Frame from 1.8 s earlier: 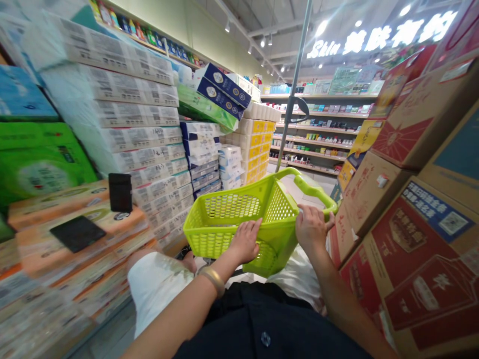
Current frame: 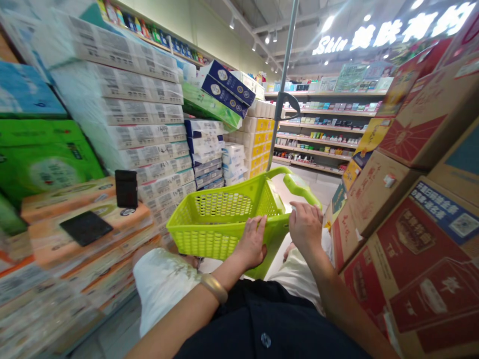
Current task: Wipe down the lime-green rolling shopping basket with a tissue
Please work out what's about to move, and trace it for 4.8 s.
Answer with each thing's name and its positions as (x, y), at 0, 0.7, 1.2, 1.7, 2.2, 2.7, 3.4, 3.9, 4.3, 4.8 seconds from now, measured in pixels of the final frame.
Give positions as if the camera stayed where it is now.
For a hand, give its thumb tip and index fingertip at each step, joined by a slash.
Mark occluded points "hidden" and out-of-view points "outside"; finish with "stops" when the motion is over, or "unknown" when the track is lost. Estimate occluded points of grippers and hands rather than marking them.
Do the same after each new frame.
lime-green rolling shopping basket: (238, 216) (237, 216) (238, 216) (238, 216) (241, 215) (240, 215) (255, 210) (248, 204) (240, 203) (234, 203)
white tissue: (293, 209) (280, 210) (280, 210) (307, 206) (307, 211) (303, 215) (304, 219) (278, 212) (273, 211) (267, 208)
left hand: (263, 247)/(266, 217) (263, 248)/(267, 217) (263, 248)/(267, 217) (262, 247)/(267, 217) (261, 245)/(265, 215) (260, 246)/(260, 216) (261, 234)/(264, 211) (235, 209)/(240, 199) (266, 210)/(271, 197) (266, 211)/(259, 218)
right hand: (293, 211)/(289, 204) (281, 214)/(277, 207) (283, 215)/(278, 208) (307, 205)/(301, 200) (305, 210)/(298, 204) (302, 214)/(295, 209) (303, 218)/(297, 211) (278, 212)/(271, 205) (261, 218)/(252, 210) (268, 212)/(261, 202)

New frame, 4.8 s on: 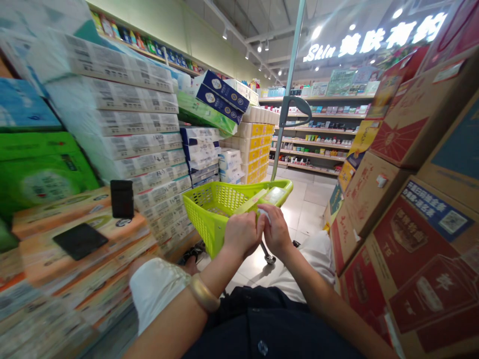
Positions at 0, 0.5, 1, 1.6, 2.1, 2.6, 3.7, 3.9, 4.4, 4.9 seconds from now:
lime-green rolling shopping basket: (231, 209) (237, 210) stops
white tissue: (263, 213) (265, 208) (251, 209) (245, 204) (252, 202) (253, 208) (244, 208) (255, 204) stops
left hand: (263, 216)/(256, 223) (249, 222)/(244, 231) (230, 216)/(230, 221) (238, 217)/(240, 216) (238, 218)/(238, 219) (229, 219)/(229, 222) (235, 220)/(234, 221) stops
right hand: (264, 217)/(257, 207) (267, 209)/(258, 202) (253, 214)/(244, 204) (247, 208)/(240, 201) (253, 205)/(248, 199) (257, 213)/(250, 203) (247, 214)/(239, 206) (254, 209)/(245, 202) (259, 208)/(251, 201) (260, 208)/(251, 201)

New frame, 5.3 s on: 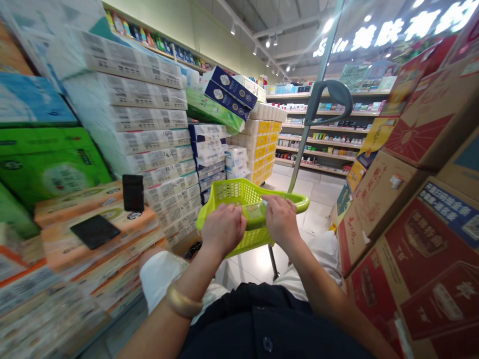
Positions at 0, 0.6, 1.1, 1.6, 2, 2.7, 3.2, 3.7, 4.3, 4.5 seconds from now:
white tissue: (265, 202) (262, 203) (257, 205) (246, 210) (259, 204) (251, 207) (248, 209) (246, 206) (257, 201) (247, 205)
right hand: (268, 205)/(259, 199) (265, 208)/(257, 200) (261, 208)/(252, 200) (250, 214)/(241, 205) (263, 208)/(254, 201) (255, 212)/(245, 204) (253, 212)/(243, 205) (251, 210)/(241, 205) (259, 203)/(250, 198) (251, 207)/(241, 202)

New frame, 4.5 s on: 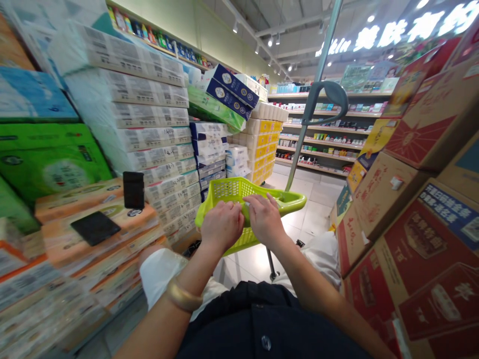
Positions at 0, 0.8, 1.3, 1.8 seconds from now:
white tissue: (248, 203) (267, 199) (267, 201) (264, 203)
right hand: (252, 206)/(242, 201) (269, 201)/(261, 195) (270, 203)/(261, 196) (267, 208)/(258, 199)

